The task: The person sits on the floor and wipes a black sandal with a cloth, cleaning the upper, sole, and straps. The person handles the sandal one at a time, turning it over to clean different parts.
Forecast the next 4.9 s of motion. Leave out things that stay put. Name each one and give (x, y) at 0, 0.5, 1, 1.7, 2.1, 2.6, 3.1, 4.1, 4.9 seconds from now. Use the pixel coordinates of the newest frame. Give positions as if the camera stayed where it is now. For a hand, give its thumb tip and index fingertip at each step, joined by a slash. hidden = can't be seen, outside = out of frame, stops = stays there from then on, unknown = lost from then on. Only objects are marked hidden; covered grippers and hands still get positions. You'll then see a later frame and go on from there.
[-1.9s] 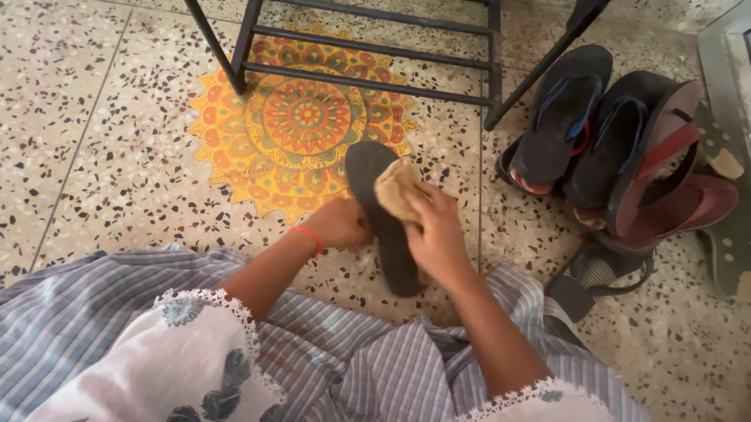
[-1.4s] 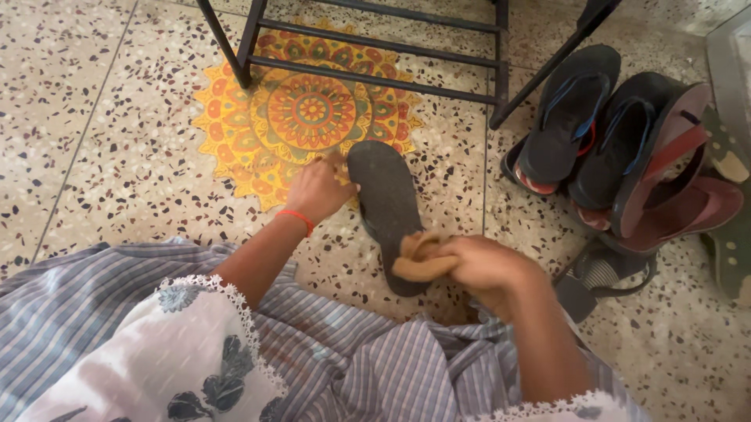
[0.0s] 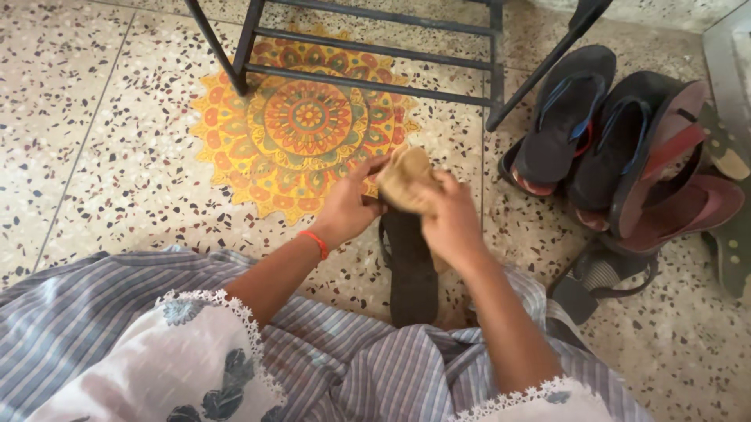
black flip-flop with striped footbed: (410, 243) (373, 222) (367, 205) (364, 202) (366, 200) (368, 204) (369, 204) (402, 237) (413, 192)
tan cloth: (406, 181) (431, 232) (375, 278) (402, 253) (381, 215) (407, 193) (417, 261) (415, 161) (459, 155)
left hand: (377, 210)/(386, 161) (344, 183)/(336, 146) (347, 186)/(327, 155) (344, 183)/(322, 153) (347, 182)/(327, 153) (346, 183)/(326, 155) (348, 185)/(324, 152) (392, 205)/(385, 152) (401, 194)/(407, 149)
right hand: (434, 216)/(413, 184) (466, 247)/(448, 245) (408, 283)/(382, 275) (430, 258)/(410, 250) (408, 246)/(395, 221) (425, 228)/(415, 199) (416, 283)/(433, 261) (429, 201)/(420, 166) (451, 175)/(475, 141)

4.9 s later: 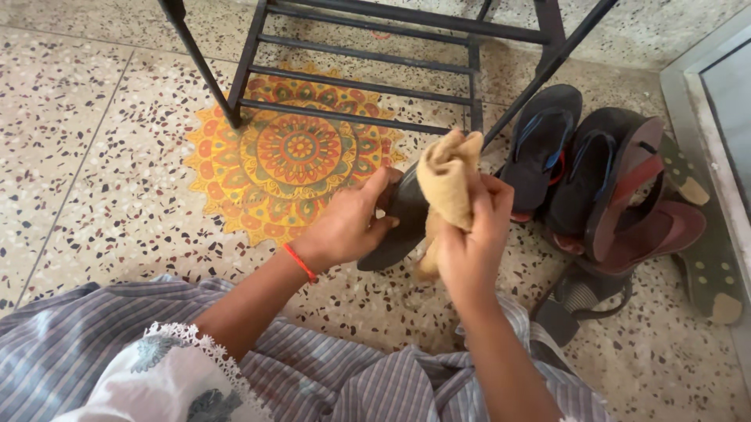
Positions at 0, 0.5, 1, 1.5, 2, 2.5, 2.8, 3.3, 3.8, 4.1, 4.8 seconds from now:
black flip-flop with striped footbed: (404, 220) (392, 195) (402, 187) (405, 206) (411, 199) (413, 182) (414, 172) (395, 177) (396, 185) (377, 168) (386, 184)
tan cloth: (447, 185) (410, 253) (449, 213) (445, 189) (453, 228) (405, 184) (388, 207) (398, 231) (458, 192) (399, 187) (429, 230)
left hand: (392, 222)/(397, 179) (373, 204)/(363, 161) (388, 212)/(386, 168) (394, 227)/(398, 186) (394, 221)/(386, 182) (384, 220)/(388, 178) (388, 227)/(385, 189) (373, 176)/(361, 184) (371, 187)/(344, 189) (371, 188)/(355, 187) (360, 182)/(347, 189)
right hand: (440, 203)/(462, 172) (412, 242)/(412, 222) (444, 214)/(454, 184) (447, 200)/(455, 168) (451, 221)/(452, 191) (408, 216)/(386, 176) (397, 235)/(379, 204) (425, 249)/(403, 229) (449, 211)/(456, 182) (400, 231)/(400, 171) (426, 249)/(437, 214)

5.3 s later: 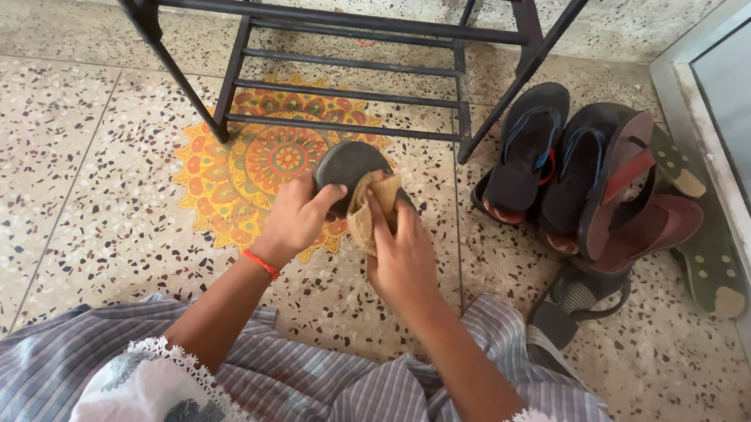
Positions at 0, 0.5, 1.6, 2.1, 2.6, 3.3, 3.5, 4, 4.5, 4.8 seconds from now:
black flip-flop with striped footbed: (358, 179) (362, 191) (376, 226) (366, 255) (364, 244) stops
tan cloth: (371, 210) (414, 235) (424, 245) (439, 257) (344, 312) (373, 279) (431, 244) (372, 215) (392, 198) (409, 229)
left hand: (339, 188)/(331, 196) (332, 184)/(329, 195) (345, 246)/(350, 215) (314, 296)/(330, 286) (330, 272)/(327, 260) (328, 257)/(330, 241) (331, 266)/(349, 220) (330, 280)/(344, 230) (337, 261)/(347, 227) (339, 268)/(346, 233)
right hand: (376, 250)/(373, 199) (417, 256)/(421, 220) (426, 262)/(432, 227) (446, 261)/(452, 236) (366, 325)/(344, 303) (392, 286)/(381, 268) (437, 266)/(446, 248) (386, 228)/(384, 213) (398, 208)/(406, 191) (414, 242)/(419, 227)

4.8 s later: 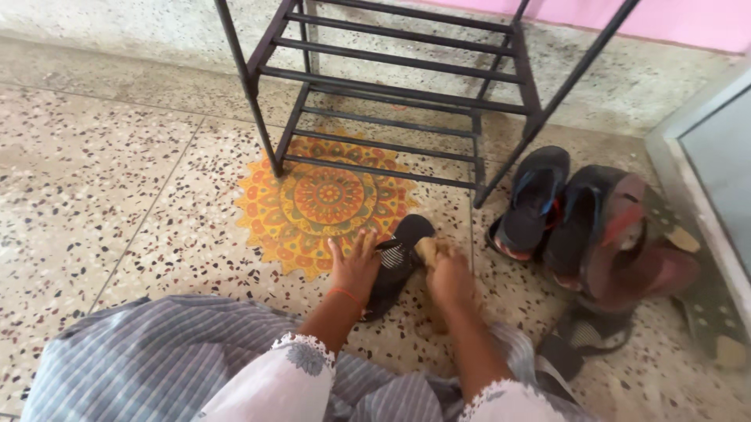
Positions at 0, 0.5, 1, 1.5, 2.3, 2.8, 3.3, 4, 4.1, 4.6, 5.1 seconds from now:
black flip-flop with striped footbed: (392, 265) (392, 271) (390, 280) (402, 298) (394, 267) (405, 289) (389, 242) (408, 274) (407, 272) (389, 241) (401, 260)
tan cloth: (428, 254) (415, 312) (409, 278) (447, 265) (414, 259) (460, 258) (375, 277) (482, 263) (477, 256) (365, 299) (444, 261)
left hand: (366, 281)/(375, 252) (366, 311)/(376, 286) (378, 296)/(378, 283) (387, 304)/(390, 295) (376, 278)/(384, 268) (389, 290)/(397, 281) (363, 258)/(372, 252) (377, 273)/(391, 265) (379, 270)/(392, 267) (358, 263)/(371, 252) (375, 267)/(385, 260)
right hand: (432, 267)/(437, 254) (426, 328)/(422, 310) (406, 296)/(417, 276) (448, 263)/(458, 246) (408, 273)/(412, 260) (459, 262)/(465, 248) (376, 299)/(369, 282) (481, 259)/(490, 241) (471, 262)/(480, 246) (389, 322)/(366, 301) (439, 270)/(445, 248)

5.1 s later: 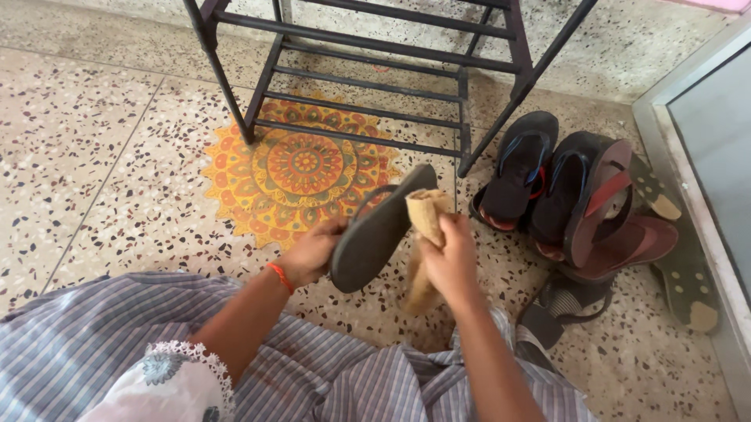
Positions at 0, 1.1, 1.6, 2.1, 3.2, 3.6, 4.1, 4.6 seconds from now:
black flip-flop with striped footbed: (380, 230) (371, 209) (353, 197) (336, 201) (374, 216) (376, 217) (379, 260) (380, 263)
tan cloth: (425, 229) (372, 238) (381, 272) (403, 257) (433, 230) (423, 236) (416, 237) (401, 241)
left hand: (352, 237)/(364, 230) (351, 223)/(358, 218) (335, 204)/(345, 200) (340, 203)/(321, 195) (349, 252)/(344, 222) (357, 279)/(345, 228) (377, 325)/(357, 273) (377, 303)/(376, 229)
right hand: (419, 238)/(426, 216) (368, 261)/(367, 232) (404, 297)/(381, 273) (419, 278)/(401, 250) (435, 244)/(441, 216) (425, 253)/(430, 225) (416, 252)/(421, 228) (405, 258)/(410, 237)

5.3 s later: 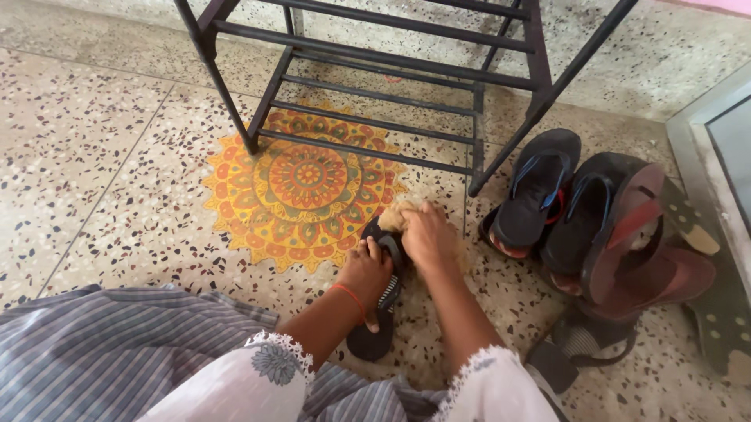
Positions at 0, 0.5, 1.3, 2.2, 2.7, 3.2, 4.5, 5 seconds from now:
tan cloth: (400, 217) (406, 247) (397, 216) (402, 222) (409, 248) (421, 281) (376, 301) (370, 306)
left hand: (367, 331)/(381, 254) (367, 335)/(380, 255) (364, 335)/(382, 250) (370, 334)/(384, 251) (366, 335)/(385, 251) (360, 288)/(369, 246) (364, 275)/(368, 254) (369, 273)/(370, 258)
right hand: (415, 229)/(403, 216) (408, 264)/(412, 246) (403, 227)/(405, 207) (414, 232)/(413, 215) (415, 261)/(419, 242) (417, 277)/(435, 255) (398, 321)/(371, 296) (391, 318)/(369, 295)

